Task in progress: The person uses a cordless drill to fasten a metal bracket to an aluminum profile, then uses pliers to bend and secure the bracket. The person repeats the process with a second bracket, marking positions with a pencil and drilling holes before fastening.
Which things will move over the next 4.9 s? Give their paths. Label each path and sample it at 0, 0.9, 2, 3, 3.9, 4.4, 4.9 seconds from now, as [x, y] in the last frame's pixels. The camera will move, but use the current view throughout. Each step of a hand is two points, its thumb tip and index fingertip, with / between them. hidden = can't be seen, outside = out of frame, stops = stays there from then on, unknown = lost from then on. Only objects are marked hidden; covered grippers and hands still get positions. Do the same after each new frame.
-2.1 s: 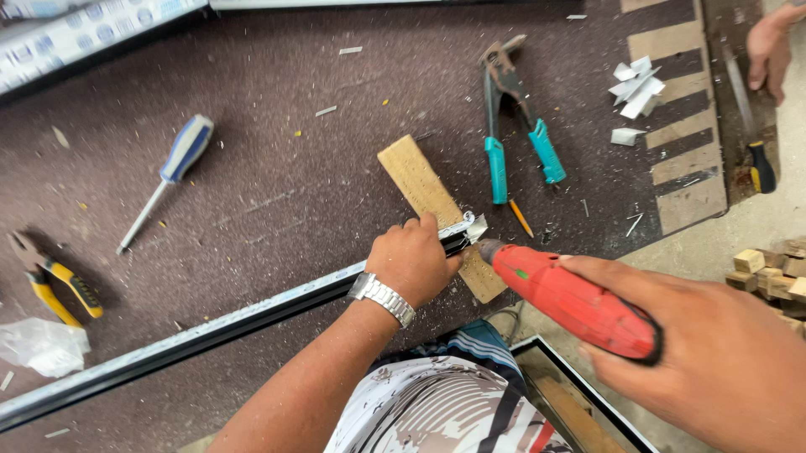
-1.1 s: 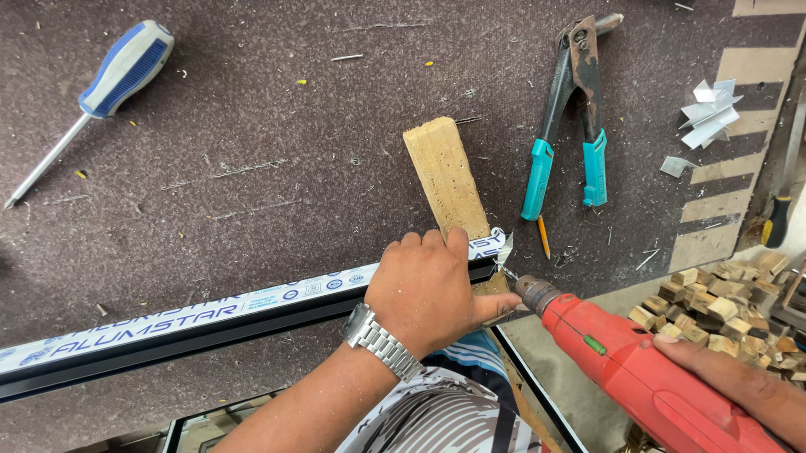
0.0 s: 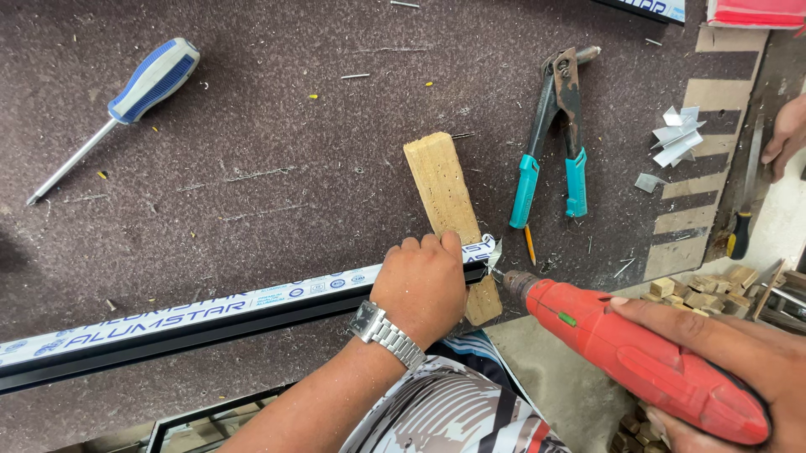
red electric drill: [636, 352] [634, 349] [625, 314] [621, 300] [598, 277] [623, 293] [574, 245]
long black aluminum profile: [246, 315] [246, 312] [249, 307] [243, 305] [226, 309] [206, 297] [203, 290]
left hand: [450, 269]/[443, 260] [449, 268]/[444, 259] [447, 266]/[441, 258] [446, 270]/[438, 255] [443, 273]/[432, 255] [423, 266]/[408, 242] [381, 252]/[365, 231]
right hand: [662, 406]/[634, 302] [668, 399]/[628, 293] [658, 366]/[619, 268] [693, 358]/[590, 280] [660, 321]/[587, 244] [602, 343]/[647, 281] [515, 280]/[549, 226]

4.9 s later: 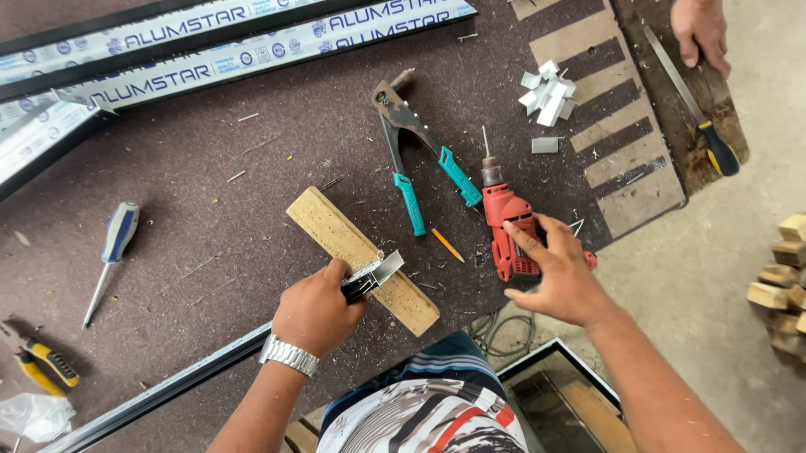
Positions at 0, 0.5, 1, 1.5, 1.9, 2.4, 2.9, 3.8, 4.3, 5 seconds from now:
long black aluminum profile: [214, 365] [167, 397] [181, 389] [275, 348] [273, 357] [274, 365] [272, 368] [268, 358] stops
small metal angle bracket: hidden hidden [426, 268] [426, 262] [424, 281] [421, 288] [428, 294] [421, 285] stops
short yellow pencil: [447, 244] [447, 244] [447, 244] [447, 244] [447, 244] [447, 244] [447, 244] [440, 290] [428, 292] [432, 295]
left hand: [361, 296]/[345, 283] [365, 298]/[348, 286] [380, 310]/[378, 262] [401, 277]/[430, 250] [408, 291]/[436, 275] [407, 293]/[428, 291] [409, 288]/[431, 291] [401, 290]/[427, 284] [402, 289]/[427, 279] [406, 289]/[432, 279]
right hand: [506, 282]/[503, 219] [529, 72]/[540, 60] [432, 263]/[435, 260] [429, 267]/[434, 266] [425, 289]/[430, 280] [423, 298]/[426, 295] [493, 263]/[496, 256] [446, 298]/[437, 280] [418, 296]/[413, 277] [420, 300]/[414, 278]

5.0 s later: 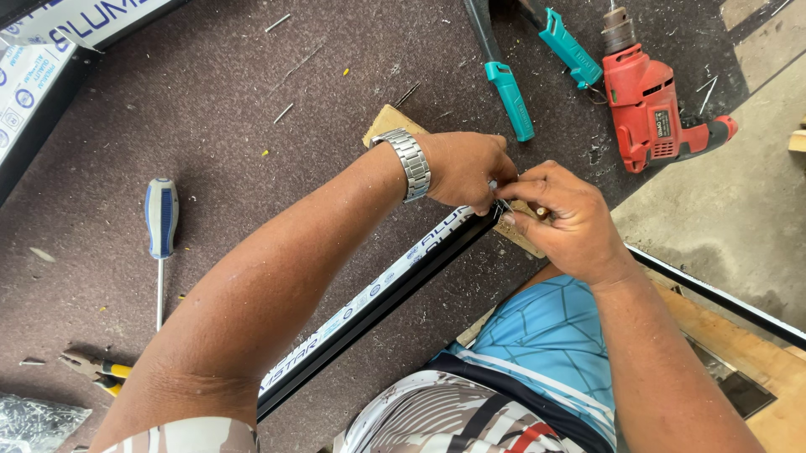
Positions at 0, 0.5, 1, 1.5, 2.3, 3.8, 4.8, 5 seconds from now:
red electric drill: [645, 107] [645, 107] [645, 107] [645, 107] [645, 107] [608, 85] [771, 169] [763, 235]
long black aluminum profile: [353, 318] [356, 318] [357, 318] [358, 317] [348, 318] [348, 262] stops
small metal angle bracket: [501, 204] [502, 197] hidden hidden [494, 198] [479, 200] [521, 204] [520, 206]
short yellow pencil: [538, 210] [533, 210] [522, 211] [506, 208] [539, 213] [558, 184] stops
left hand: [484, 212]/[506, 195] [487, 213]/[505, 198] [490, 215]/[505, 200] [492, 215]/[506, 201] [479, 204]/[499, 190] [482, 207]/[472, 193] [524, 221]/[512, 198] [525, 222]/[512, 201]
right hand: [509, 220]/[501, 196] [528, 214]/[533, 204] [509, 215]/[518, 208] [504, 223]/[512, 213] [507, 218]/[511, 201] [584, 152]/[642, 48] outside/[796, 124] outside/[787, 186]

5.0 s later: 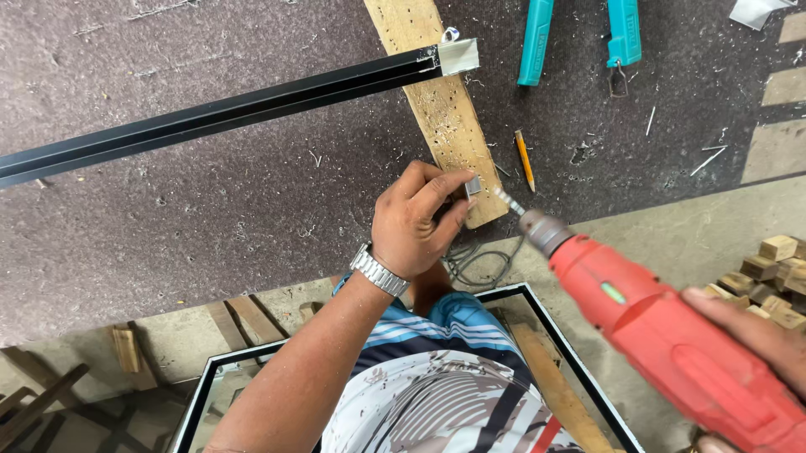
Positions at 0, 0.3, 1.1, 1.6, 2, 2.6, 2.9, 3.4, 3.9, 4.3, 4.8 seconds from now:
red electric drill: [661, 337] [650, 338] [652, 326] [660, 322] [675, 312] [697, 311] [682, 307] [682, 311] [682, 307] [678, 308] [669, 301]
small metal angle bracket: [474, 186] [475, 185] [484, 186] [486, 184] [500, 190] stops
left hand: [469, 206]/[469, 175] [471, 204]/[471, 175] [476, 204]/[479, 177] [479, 205]/[482, 179] [496, 208]/[496, 177] [504, 213]/[503, 183] [500, 210]/[499, 181] stops
right hand: [709, 406]/[707, 301] [679, 396]/[681, 284] [702, 394]/[684, 285] [704, 388]/[686, 270] [699, 353]/[672, 225] [730, 374]/[685, 238] [726, 382]/[675, 240] [728, 389]/[669, 249] [739, 391]/[659, 250] [729, 401]/[645, 253] [752, 413]/[632, 256]

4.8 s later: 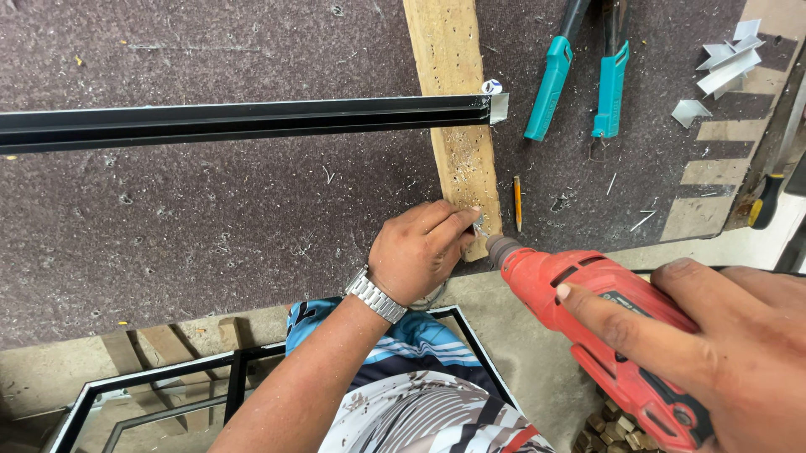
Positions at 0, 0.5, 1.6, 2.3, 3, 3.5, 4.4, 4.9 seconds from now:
red electric drill: [607, 333] [607, 338] [528, 368] [533, 377] [531, 351] [541, 335] [537, 326] [586, 263]
small metal angle bracket: [479, 223] [476, 222] [373, 257] [373, 265] [372, 283] [399, 299] [417, 297] [361, 232]
left hand: [470, 241]/[476, 216] [466, 244]/[472, 216] [366, 255]/[374, 246] [367, 265]/[374, 255] [370, 278]/[373, 270] [398, 298]/[401, 291] [415, 296]/[420, 287] [359, 230]/[362, 222]
right hand: [667, 429]/[582, 293] [659, 416]/[584, 285] [538, 399]/[543, 333] [544, 402]/[547, 340] [549, 394]/[533, 315] [579, 364]/[540, 293] [579, 330]/[523, 286] [539, 301]/[599, 248]

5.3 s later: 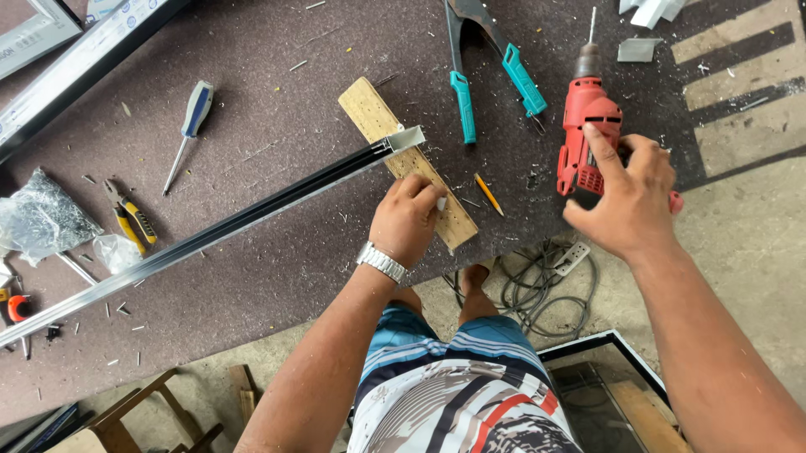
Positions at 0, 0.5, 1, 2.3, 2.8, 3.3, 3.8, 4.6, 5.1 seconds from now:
long black aluminum profile: [212, 234] [212, 234] [212, 234] [212, 234] [212, 234] [212, 234] [212, 234] [284, 223] [317, 200]
teal-handled rivet pliers: [487, 63] [467, 53] [697, 308] [532, 300] [459, 333] [441, 331] [433, 319] [516, 331] [511, 343]
thin metal rivet: hidden hidden hidden [465, 255] [415, 279] [401, 280] [454, 266] [527, 246] [523, 259]
left hand: [440, 204]/[448, 188] [444, 233]/[451, 202] [501, 102]/[496, 93] [440, 248]/[457, 243] [397, 262]/[414, 264] [394, 269]/[413, 271] [407, 239]/[423, 245] [394, 207]/[398, 178] [446, 221]/[458, 209]
right hand: [567, 200]/[579, 113] [424, 67]/outside [645, 332]/[657, 297] [545, 342]/[535, 313] [456, 371]/[459, 352] [428, 348]/[438, 343] [399, 344]/[422, 296] [485, 344]/[491, 317] [480, 359]/[488, 331]

